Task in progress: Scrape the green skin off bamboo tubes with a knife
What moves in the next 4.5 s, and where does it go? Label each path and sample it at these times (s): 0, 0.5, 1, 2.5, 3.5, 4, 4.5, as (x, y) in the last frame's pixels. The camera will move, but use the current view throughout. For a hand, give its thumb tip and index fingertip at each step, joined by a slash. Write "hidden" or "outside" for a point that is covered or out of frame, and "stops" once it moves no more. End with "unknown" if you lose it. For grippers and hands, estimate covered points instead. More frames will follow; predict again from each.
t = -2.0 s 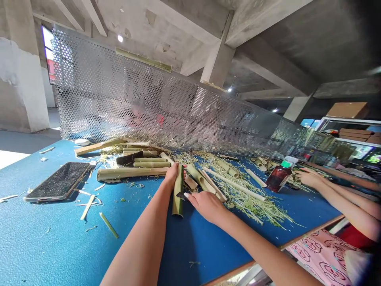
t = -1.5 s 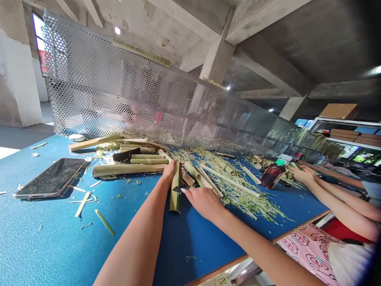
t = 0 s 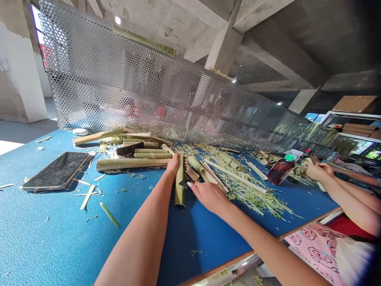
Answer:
yellow and black utility knife: (188, 185) (190, 202) (189, 194) (188, 162) (205, 163) (189, 166) (189, 170)
right hand: (190, 183)/(196, 191) (188, 197)/(198, 205) (191, 193)/(199, 201) (189, 161)/(192, 169) (202, 155)/(204, 169) (190, 165)/(196, 176) (188, 167)/(196, 179)

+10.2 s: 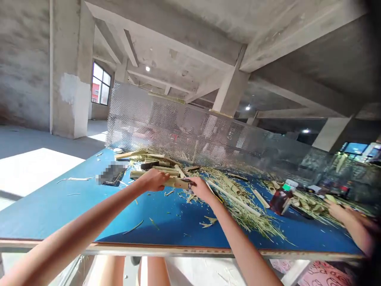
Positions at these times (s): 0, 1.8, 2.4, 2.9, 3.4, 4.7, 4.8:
green bamboo tube: (173, 182) (158, 137) (170, 177) (164, 178) (168, 180) (166, 181) (165, 180)
yellow and black utility knife: (190, 182) (219, 198) stops
black sandpaper sheet: (149, 165) (158, 150) (187, 176) (167, 185) hidden hidden hidden
left hand: (162, 186)/(166, 179) (156, 145)/(152, 140) (156, 176)/(162, 170) (154, 179)/(157, 175) (161, 181)/(163, 177) (153, 191)/(154, 186) (152, 183)/(156, 178)
right hand: (193, 186)/(185, 179) (226, 164)/(238, 162) (188, 177)/(181, 172) (167, 190)/(167, 181) (171, 189)/(171, 186) (177, 183)/(175, 178) (176, 184)/(174, 179)

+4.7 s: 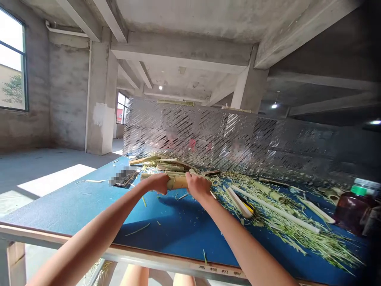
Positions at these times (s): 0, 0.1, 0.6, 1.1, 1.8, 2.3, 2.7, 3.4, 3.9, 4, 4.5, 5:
green bamboo tube: (177, 182) (175, 181) (175, 181) (176, 184) (183, 185) (180, 188) (181, 191) (181, 191) (181, 191) (180, 191) (177, 181) (182, 186)
left hand: (163, 192)/(165, 188) (162, 184)/(166, 179) (161, 185)/(165, 182) (161, 195)/(163, 193) (171, 179)/(178, 177) (170, 188)/(174, 186) (171, 192)/(175, 188) (172, 192)/(175, 189) (171, 192)/(175, 188) (170, 189)/(174, 186) (164, 181)/(166, 177) (169, 178)/(172, 176)
right hand: (189, 184)/(187, 179) (188, 185)/(186, 180) (186, 187)/(186, 180) (184, 188)/(185, 181) (181, 199)/(189, 196) (178, 199)/(187, 197) (180, 205)/(188, 200) (181, 205)/(187, 201) (181, 205)/(187, 200) (181, 203)/(186, 198) (185, 189)/(187, 185) (179, 199)/(183, 195)

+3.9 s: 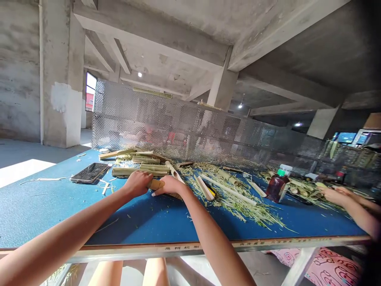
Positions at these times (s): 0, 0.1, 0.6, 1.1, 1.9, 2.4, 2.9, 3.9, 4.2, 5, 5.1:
green bamboo tube: (154, 184) (154, 184) (151, 174) (154, 179) (149, 172) (151, 171) (154, 174) (152, 176) (153, 179) (149, 178) (153, 173)
left hand: (144, 185)/(148, 181) (143, 183)/(148, 179) (136, 175)/(140, 171) (142, 172)/(145, 170) (134, 172)/(137, 169) (139, 182)/(138, 179) (143, 171)/(145, 169) (142, 169)/(143, 169) (139, 184)/(142, 181) (138, 185)/(139, 181) (140, 175)/(143, 173)
right hand: (154, 197)/(160, 191) (153, 196)/(159, 190) (158, 182)/(161, 177) (152, 192)/(156, 187) (148, 185)/(156, 171) (163, 176)/(161, 171) (160, 183)/(161, 179) unknown

